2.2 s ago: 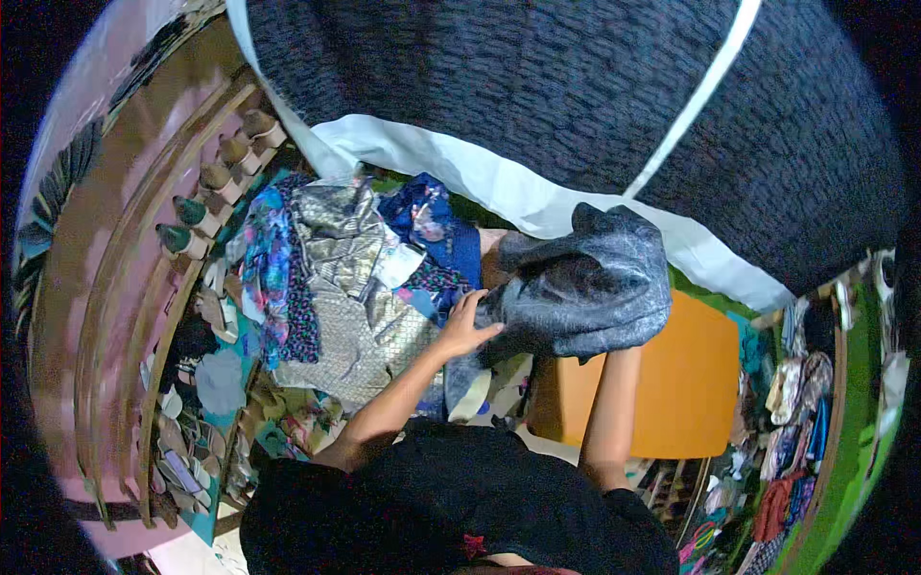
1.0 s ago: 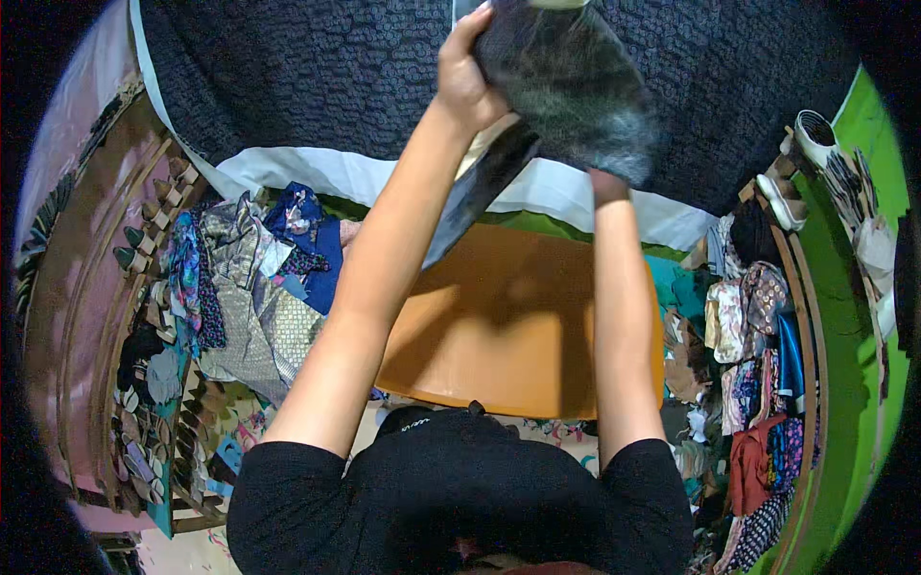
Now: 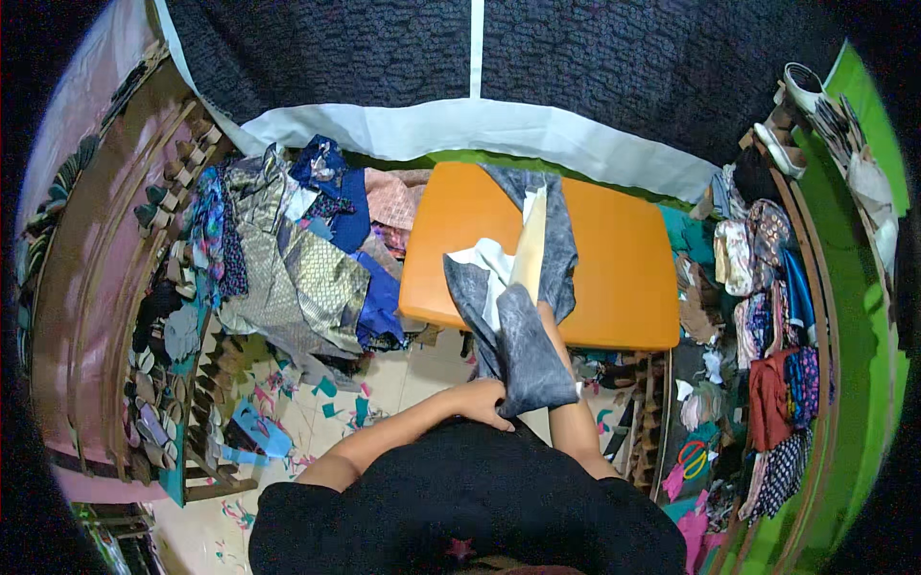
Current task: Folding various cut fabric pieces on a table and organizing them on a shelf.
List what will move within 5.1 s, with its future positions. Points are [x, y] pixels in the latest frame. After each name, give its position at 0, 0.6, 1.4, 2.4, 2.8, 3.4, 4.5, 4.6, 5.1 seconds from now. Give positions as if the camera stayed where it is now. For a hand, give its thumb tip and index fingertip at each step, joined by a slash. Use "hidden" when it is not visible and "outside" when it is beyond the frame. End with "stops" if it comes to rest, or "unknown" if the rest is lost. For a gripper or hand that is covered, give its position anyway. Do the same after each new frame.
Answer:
gray fabric with cream backing: [515, 287] [550, 293] [539, 306] [541, 264] [544, 263] [532, 244] [533, 257] [528, 258] [531, 283]
left hand: [506, 428]/[503, 404] [486, 301]/[468, 279] [401, 405]/[390, 403] [496, 271]/[488, 260] [517, 225]/[504, 212] [429, 198]/[415, 198] [439, 306]/[405, 294] [433, 320]/[398, 315] [434, 373]/[426, 363]
right hand: [522, 305]/[519, 309] [635, 348]/[629, 341] [617, 343]/[611, 341] [592, 329]/[590, 334] [586, 254]/[600, 253] [617, 229]/[622, 226] [617, 324]/[647, 317] [614, 338]/[646, 337] [560, 393]/[560, 391]

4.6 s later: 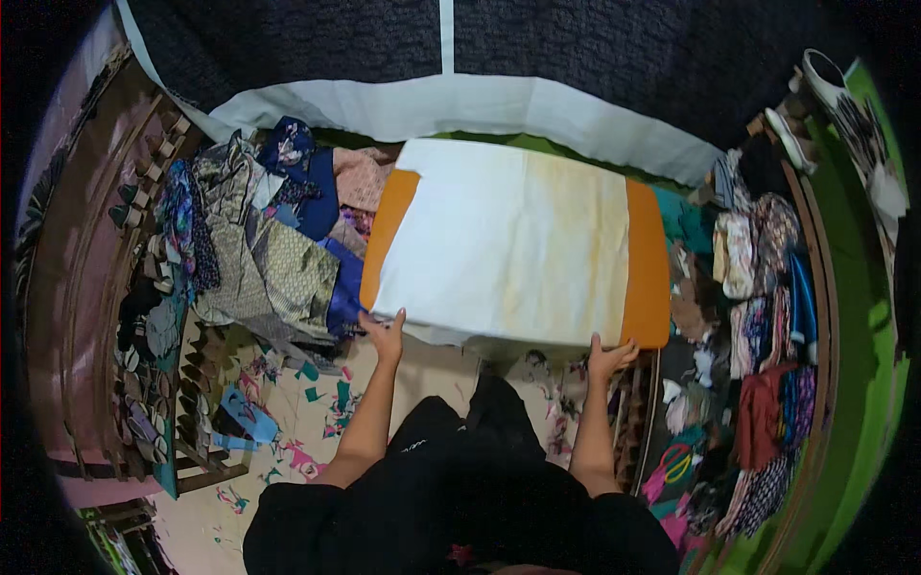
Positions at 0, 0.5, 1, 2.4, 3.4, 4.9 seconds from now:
gray fabric with cream backing: [504, 247] [508, 273] [508, 284] [502, 332] [509, 379] [514, 574]
left hand: [401, 313]/[366, 307] [404, 367]/[398, 355] [458, 422]/[461, 418] [381, 402]/[388, 391] [341, 427]/[346, 425] [287, 563]/[284, 548]
right hand: [597, 335]/[632, 336] [537, 390]/[538, 387] [503, 404]/[484, 413] [642, 411]/[639, 409] [650, 441]/[641, 423] [701, 564]/[710, 533]

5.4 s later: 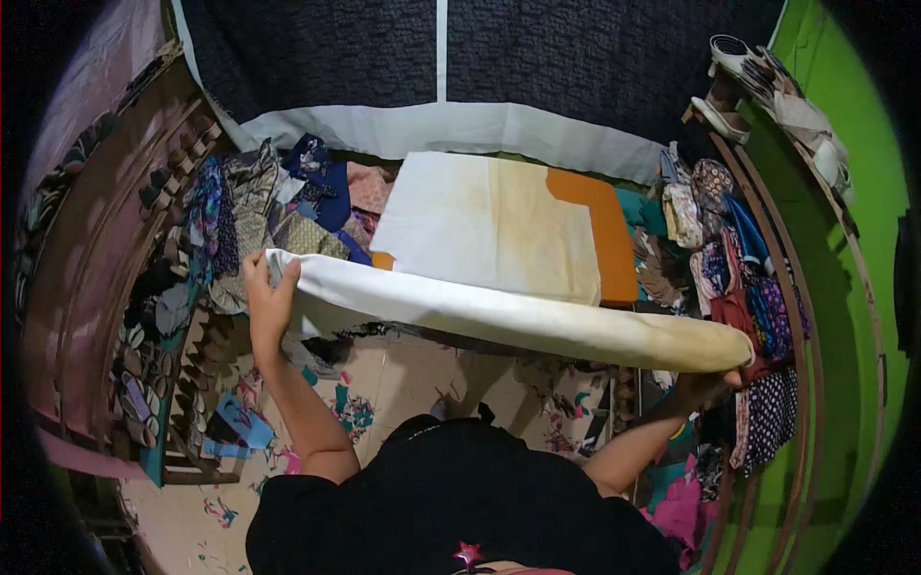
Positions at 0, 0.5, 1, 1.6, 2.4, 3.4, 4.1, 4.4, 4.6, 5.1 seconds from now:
gray fabric with cream backing: [492, 280] [483, 209] [500, 191] [492, 216] [489, 242] [499, 215] [507, 225] [506, 205] [504, 199] [497, 201]
left hand: [288, 261]/[277, 256] [327, 203]/[324, 214] [373, 119]/[381, 117] [406, 257]/[384, 244] [386, 302]/[383, 303] [400, 221]/[385, 226] [426, 184]/[413, 180] [423, 160]/[415, 156] [428, 155]/[418, 147] [431, 227]/[414, 215]
right hand: [737, 378]/[734, 335] [676, 264]/[691, 244] [611, 120]/[623, 111] [568, 264]/[596, 257] [589, 305]/[602, 305] [592, 258]/[597, 261] [595, 220]/[608, 223] [607, 190]/[615, 192] [601, 184]/[613, 185] [559, 235]/[574, 226]

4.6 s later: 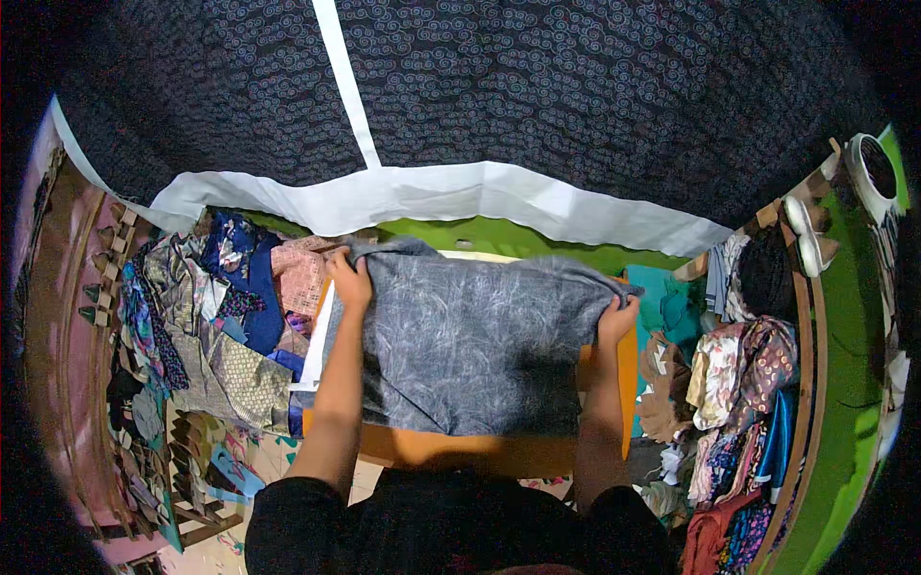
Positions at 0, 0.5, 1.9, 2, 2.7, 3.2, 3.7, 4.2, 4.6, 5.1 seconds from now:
gray fabric with cream backing: [468, 342] [460, 338] [443, 386] [440, 388] [445, 397] [442, 403] [417, 483] [429, 472] [465, 385] [474, 338]
left hand: [361, 263]/[346, 252] [371, 385]/[349, 365] [344, 439]/[332, 427] [342, 441]/[334, 432] [344, 469]/[336, 464] [333, 482]/[331, 478] [284, 500]/[290, 491] [264, 443]/[279, 437] [327, 277]/[333, 279] [385, 356]/[364, 334]
right hand: [615, 298]/[631, 298] [543, 380]/[566, 365] [537, 457]/[552, 449] [536, 452]/[555, 443] [553, 470]/[565, 466] [542, 493]/[553, 488] [587, 544]/[585, 534] [626, 504]/[617, 492] [643, 357]/[627, 347] [534, 378]/[555, 358]

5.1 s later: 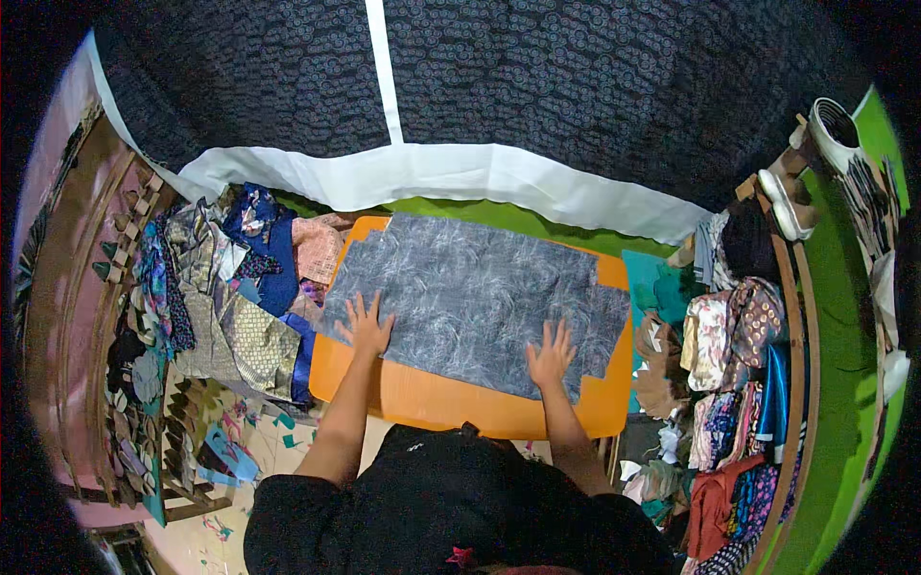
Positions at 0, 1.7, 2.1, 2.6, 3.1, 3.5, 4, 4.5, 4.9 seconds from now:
gray fabric with cream backing: [478, 302] [448, 325] [471, 193] [457, 323] [450, 350] [452, 355] [452, 348] [447, 356] [443, 357]
left hand: [394, 317]/[374, 296] [385, 346]/[396, 333] [366, 162]/[374, 160] [373, 345]/[372, 344] [360, 377]/[351, 379] [362, 381]/[349, 390] [375, 368]/[357, 358] [368, 383]/[371, 375] [382, 373]/[361, 347]
right hand: [534, 343]/[554, 325] [498, 271]/[498, 262] [579, 168]/[586, 156] [508, 383]/[542, 361] [515, 409]/[532, 396] [513, 419]/[539, 408] [519, 377]/[544, 374] [509, 416]/[538, 402] [514, 318]/[535, 309]

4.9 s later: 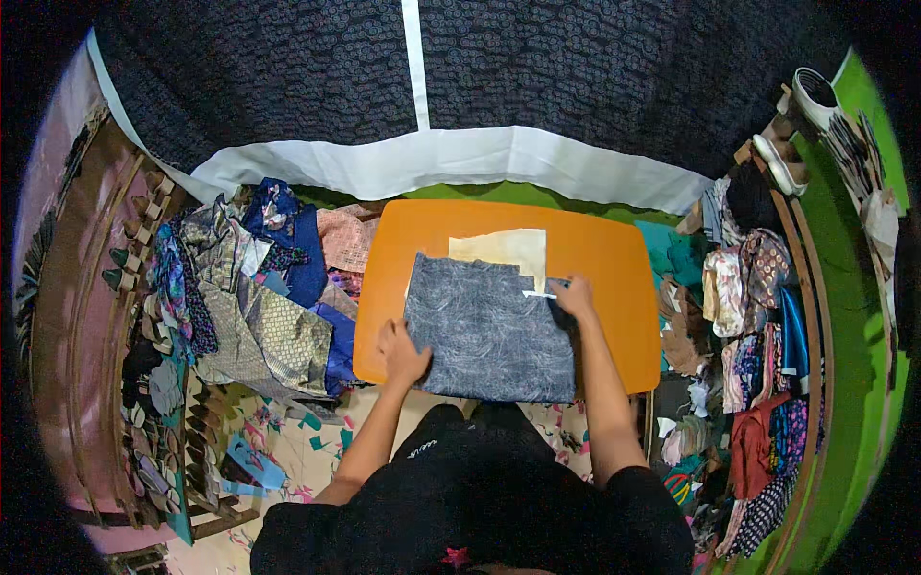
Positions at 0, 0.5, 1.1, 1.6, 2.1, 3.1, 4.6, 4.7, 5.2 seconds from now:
gray fabric with cream backing: [486, 328] [485, 327] [495, 335] [488, 330] [489, 327] [484, 344] [527, 335] [525, 321] [515, 300]
left hand: [427, 348]/[405, 324] [466, 270]/[452, 249] [449, 282]/[453, 275] [482, 325]/[484, 307] [432, 337]/[420, 312] [403, 358]/[410, 355] [492, 358]/[498, 345] [493, 343]/[494, 329] [496, 295]/[470, 288]
right hand: [549, 287]/[567, 278] [527, 256]/[546, 245] [547, 310]/[545, 304] [504, 314]/[514, 293] [524, 333]/[543, 312] [548, 389]/[562, 376] [584, 349]/[565, 347] [594, 322]/[562, 320] [539, 325]/[558, 317]

